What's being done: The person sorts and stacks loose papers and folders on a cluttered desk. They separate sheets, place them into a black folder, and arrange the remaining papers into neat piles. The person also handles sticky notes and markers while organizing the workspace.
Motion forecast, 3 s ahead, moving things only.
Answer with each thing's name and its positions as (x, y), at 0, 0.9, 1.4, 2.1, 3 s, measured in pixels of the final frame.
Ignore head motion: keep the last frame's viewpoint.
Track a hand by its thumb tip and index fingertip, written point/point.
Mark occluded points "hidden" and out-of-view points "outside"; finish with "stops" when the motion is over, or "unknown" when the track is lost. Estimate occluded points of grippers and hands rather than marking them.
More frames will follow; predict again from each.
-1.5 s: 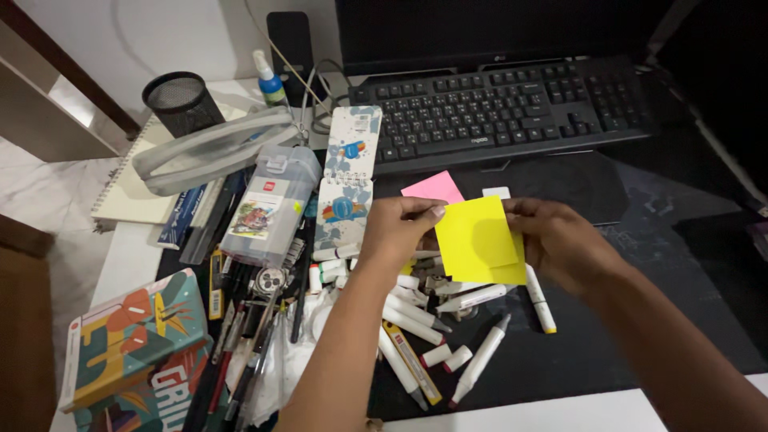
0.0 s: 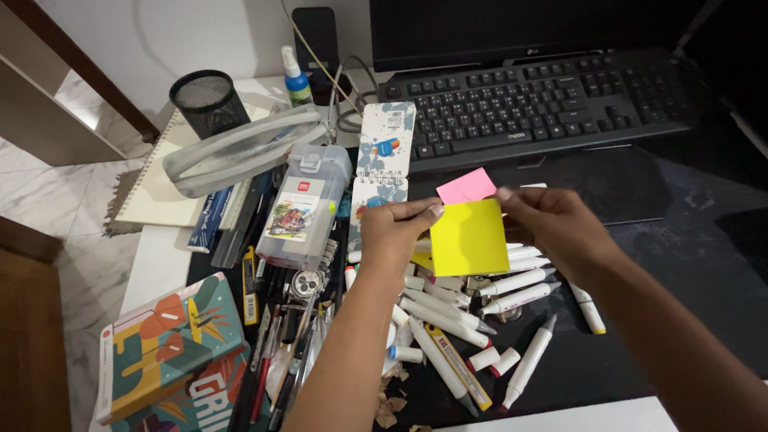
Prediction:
yellow sticky note stack: (469, 239) (454, 291) (418, 267) (400, 262) (524, 213)
yellow sticky note: (422, 254) (422, 254) (422, 254) (442, 247) (713, 234)
left hand: (437, 213)/(438, 208) (434, 262)/(431, 255) (389, 244)/(394, 242) (369, 242)/(374, 240) (500, 199)/(507, 198)
right hand: (503, 196)/(490, 208) (467, 249)/(466, 244) (452, 232)/(452, 219) (453, 233)/(464, 219) (565, 196)/(556, 190)

